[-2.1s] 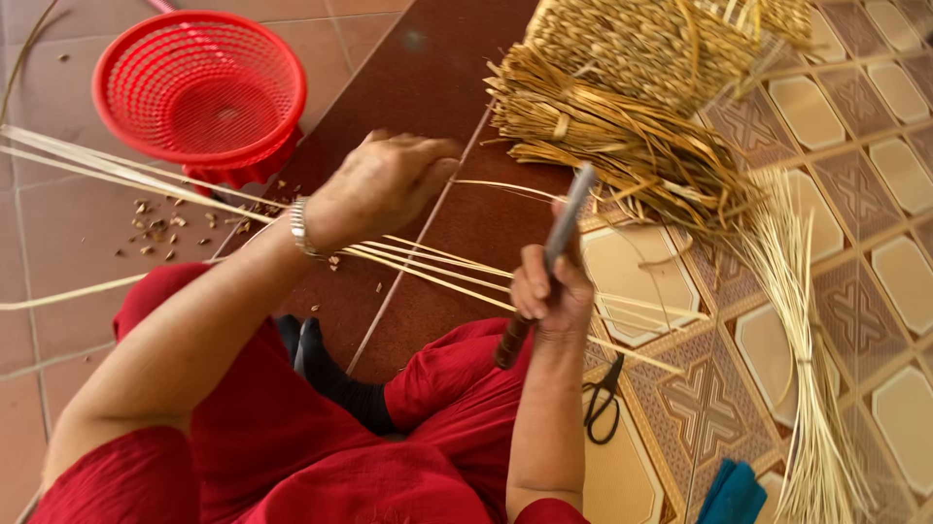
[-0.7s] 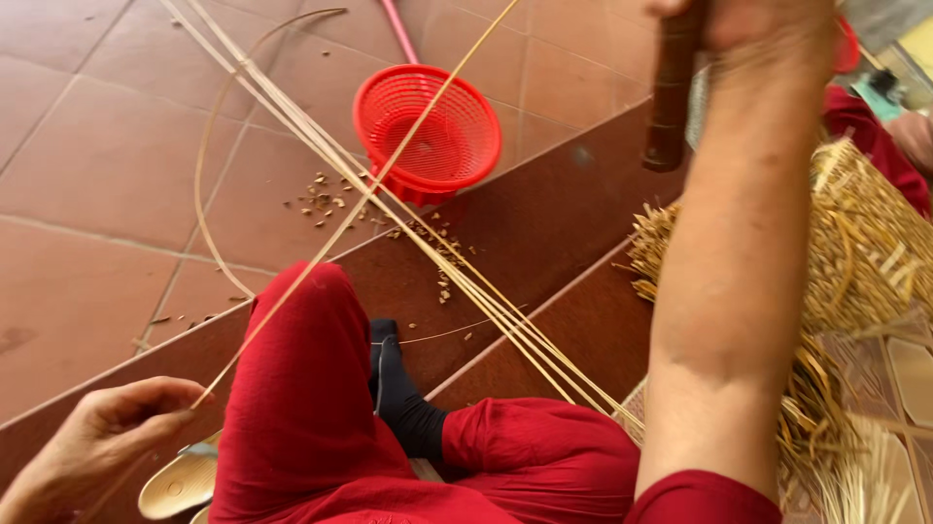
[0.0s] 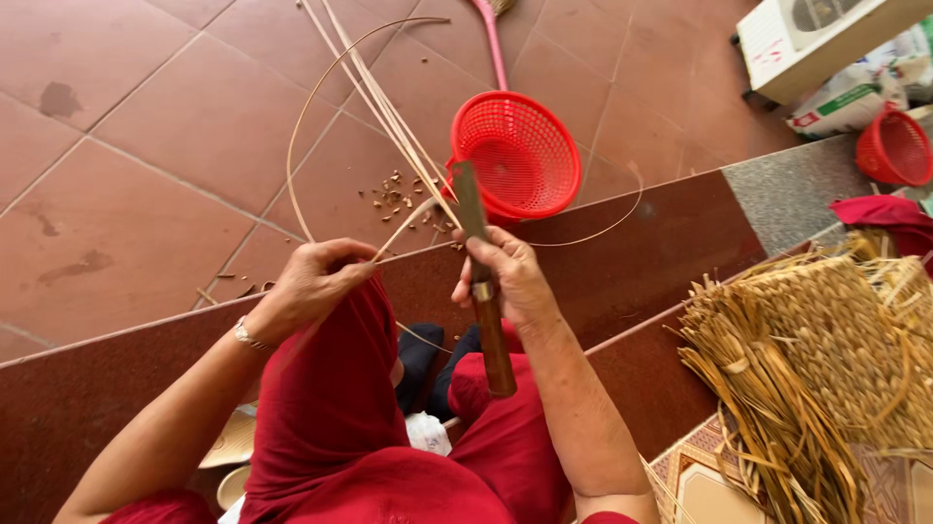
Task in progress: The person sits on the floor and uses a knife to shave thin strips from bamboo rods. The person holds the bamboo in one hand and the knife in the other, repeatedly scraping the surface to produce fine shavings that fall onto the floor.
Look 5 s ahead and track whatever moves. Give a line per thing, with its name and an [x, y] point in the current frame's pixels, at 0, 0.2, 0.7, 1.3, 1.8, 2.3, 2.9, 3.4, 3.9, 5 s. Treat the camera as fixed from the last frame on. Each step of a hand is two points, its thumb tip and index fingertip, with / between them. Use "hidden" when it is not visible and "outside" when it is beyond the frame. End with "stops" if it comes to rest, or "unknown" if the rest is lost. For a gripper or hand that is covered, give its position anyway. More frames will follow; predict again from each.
wooden-handled knife: [483, 284] [458, 320] [459, 325] [499, 312] [529, 296] [552, 276] [509, 291] [530, 291] [550, 290] [561, 287]
long thin bamboo strip: [426, 205] [458, 209] [481, 246] [484, 264] [469, 262] [417, 261] [474, 247] [477, 257] [446, 264] [375, 256]
left hand: [368, 268]/[377, 261] [390, 265]/[399, 257] [420, 291]/[428, 284] [405, 303]/[407, 304] [361, 308]/[363, 310] [281, 306]/[286, 310] [471, 254]/[473, 244] [443, 274]/[442, 273] [390, 281]/[395, 282] [276, 275]/[281, 275]
right hand: [474, 240]/[458, 236] [452, 286]/[438, 259] [445, 299]/[439, 276] [491, 281]/[489, 262] [523, 263]/[522, 244] [549, 238]/[548, 217] [503, 257]/[509, 238] [527, 257]/[531, 246] [552, 257]/[555, 242] [564, 253]/[563, 240]

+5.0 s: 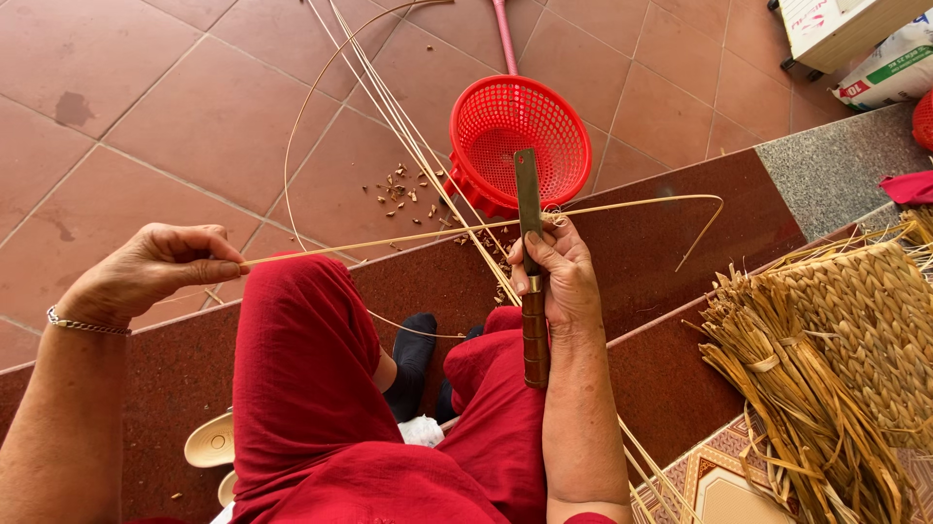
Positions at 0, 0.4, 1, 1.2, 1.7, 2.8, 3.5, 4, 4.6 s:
wooden-handled knife: [532, 269] [538, 266] [524, 266] [498, 268] [497, 275] [532, 267] [542, 266] [538, 265] [505, 274]
long thin bamboo strip: [335, 249] [313, 243] [315, 247] [314, 248] [336, 253] [295, 246] [242, 242] [227, 238] [251, 254]
left hand: [233, 275]/[240, 276] [195, 270]/[204, 267] [234, 267]/[252, 230] [411, 240]/[415, 222] [441, 243]/[432, 238] [319, 256]/[315, 256] [222, 256]/[226, 255] [202, 249]/[204, 239] [480, 231]/[477, 224]
right hand: [533, 234]/[532, 220] [541, 230]/[538, 216] [520, 226]/[526, 218] [491, 233]/[498, 220] [491, 241]/[493, 220] [532, 230]/[535, 218] [545, 229]/[546, 222] [539, 227]/[543, 218] [498, 237]/[503, 225]

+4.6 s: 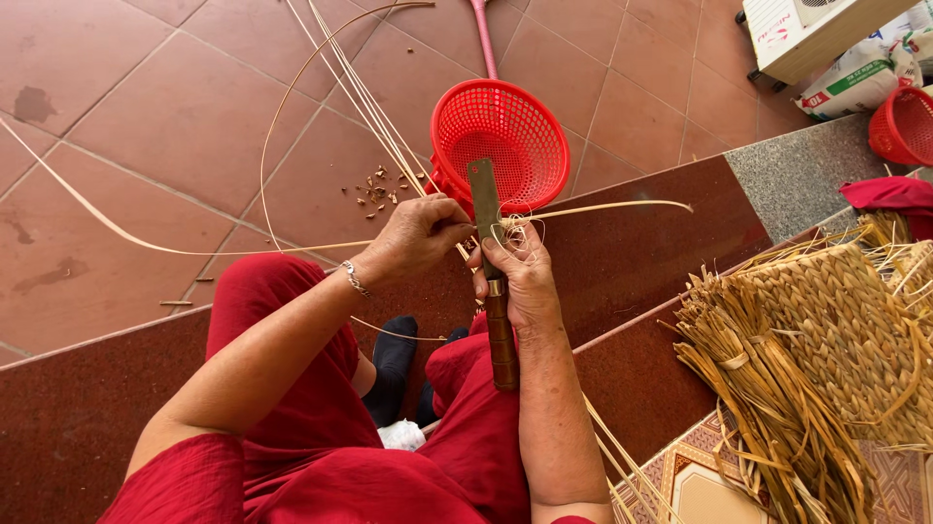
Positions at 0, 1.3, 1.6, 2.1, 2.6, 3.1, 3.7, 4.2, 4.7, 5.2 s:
wooden-handled knife: [494, 275] [514, 269] [516, 270] [523, 267] [503, 274] [513, 269] [523, 271] [538, 269] [550, 263] [555, 274]
long thin bamboo strip: [241, 253] [210, 243] [202, 244] [174, 247] [225, 231] [209, 244] [181, 246] [136, 266] [95, 261] [88, 267]
left hand: [470, 232]/[467, 226] [353, 242]/[347, 241] [335, 242]/[331, 244] [303, 239]/[303, 240] [438, 236]/[440, 227] [403, 244]/[403, 239] [347, 243]/[348, 240] [291, 247]/[294, 245] [233, 233]/[240, 227] [245, 213]/[251, 206]
right hand: [488, 239]/[493, 227] [513, 232]/[515, 225] [514, 232]/[521, 223] [522, 230]/[525, 222] [498, 240]/[503, 219] [513, 235]/[516, 219] [523, 234]/[529, 221] [542, 232]/[545, 223] [560, 228]/[563, 219] [567, 231]/[560, 227]

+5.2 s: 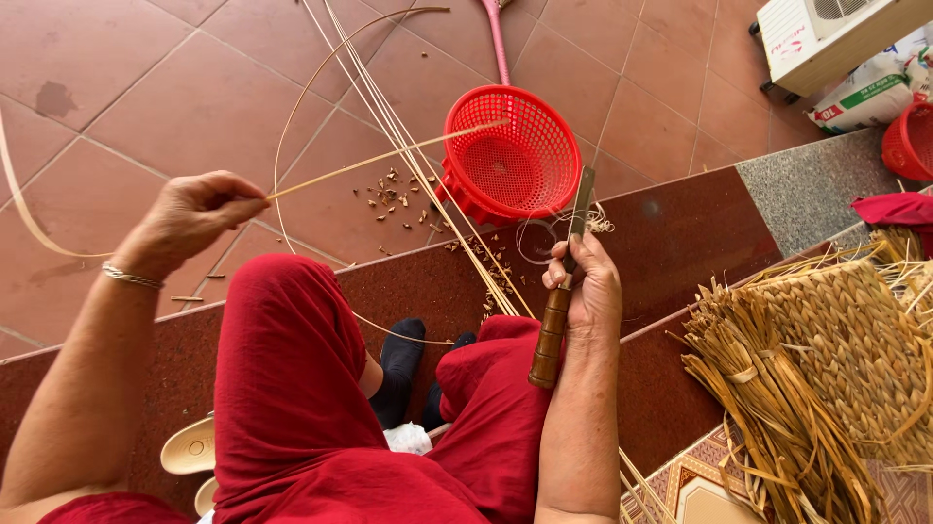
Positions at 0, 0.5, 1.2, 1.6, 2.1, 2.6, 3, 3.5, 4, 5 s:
wooden-handled knife: [566, 278] [509, 297] [478, 298] [480, 305] [533, 275] [499, 282] [497, 286] [510, 282] [540, 278] [555, 274]
long thin bamboo strip: [102, 256] [185, 237] [216, 214] [216, 204] [191, 178] [312, 246] [283, 251] [280, 250] [233, 247] [147, 244]
left hand: [258, 207]/[264, 200] [349, 172]/[343, 169] [466, 237]/[468, 216] [419, 132]/[417, 139] [367, 100]/[362, 99] [466, 211]/[467, 206] [471, 239]/[471, 233] [436, 246]/[438, 240] [372, 245]/[373, 239] [229, 244]/[237, 238]
right hand: [578, 235]/[572, 231] [500, 257]/[503, 230] [471, 251]/[469, 228] [474, 260]/[471, 248] [542, 231]/[536, 212] [503, 245]/[500, 209] [500, 247]/[497, 230] [515, 242]/[515, 234] [550, 235]/[546, 225] [568, 233]/[569, 225]

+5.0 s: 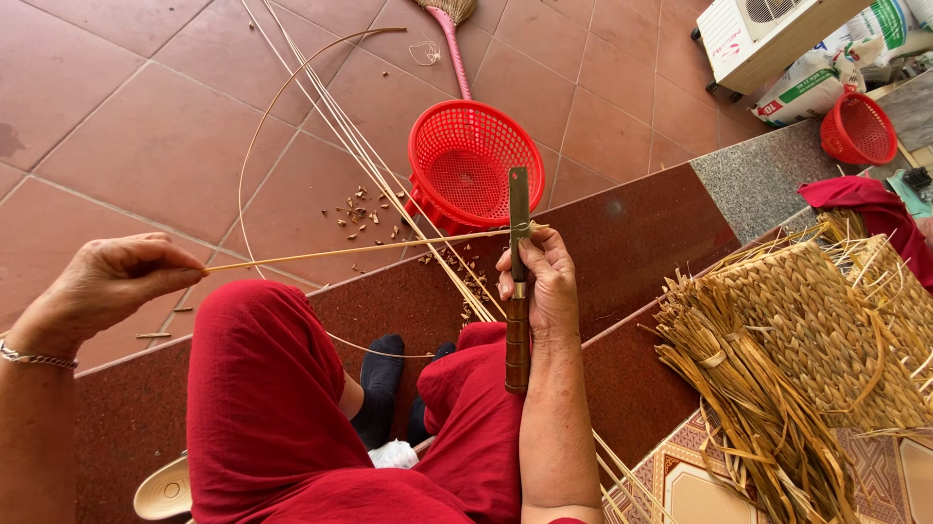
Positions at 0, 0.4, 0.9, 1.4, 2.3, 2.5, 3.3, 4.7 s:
wooden-handled knife: [519, 279] [498, 291] [490, 295] [500, 287] [446, 307] [454, 301] [488, 291] [493, 285]
long thin bamboo strip: [102, 285] [170, 255] [342, 257] [307, 263] [271, 325] [270, 324] [323, 295] [312, 289]
left hand: [191, 279]/[199, 271] [232, 232]/[236, 226] [398, 250]/[400, 239] [351, 252]/[351, 249] [407, 273]/[410, 281] [393, 278]/[398, 288] [285, 311]/[294, 314] [367, 282]/[368, 274]
right hand: [527, 239]/[527, 231] [507, 245]/[492, 226] [493, 252]/[484, 230] [511, 245]/[499, 216] [437, 266]/[432, 263] [449, 261]/[443, 259] [491, 249]/[484, 247] [495, 242]/[491, 239]

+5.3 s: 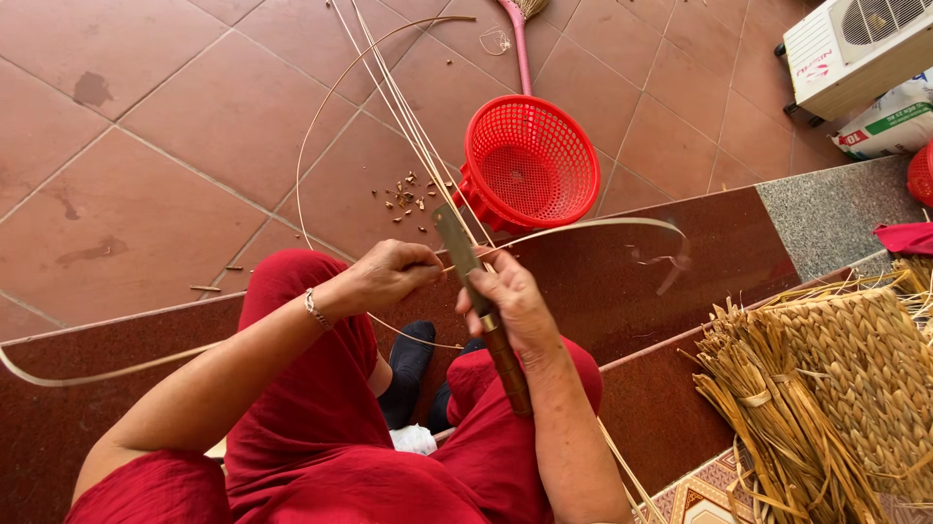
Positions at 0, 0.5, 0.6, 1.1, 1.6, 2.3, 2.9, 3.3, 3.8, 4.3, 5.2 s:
wooden-handled knife: [484, 311] [471, 317] [477, 312] [496, 306] [528, 299] [569, 294] [510, 313] [565, 292] [474, 325] [480, 314] [522, 306]
long thin bamboo strip: [321, 310] [327, 317] [328, 320] [323, 316] [321, 298] [322, 245] [344, 296] [416, 251] [348, 306] [345, 303] [294, 293]
left hand: [433, 273]/[440, 278] [438, 271]/[435, 287] [434, 275]/[435, 290] [393, 294]/[398, 309] [310, 300]/[316, 314] [244, 263]/[251, 273] [457, 268]/[460, 272] [364, 258]/[364, 256] [435, 275]/[445, 268] [430, 283]/[432, 282] [311, 296]/[315, 298]
right hand: [477, 269]/[468, 256] [463, 275]/[459, 269] [470, 271]/[465, 269] [495, 263]/[490, 261] [533, 256]/[526, 253] [586, 252]/[575, 227] [509, 264]/[503, 250] [589, 239]/[581, 224] [463, 280]/[453, 272] [477, 272]/[466, 269] [530, 262]/[518, 261]

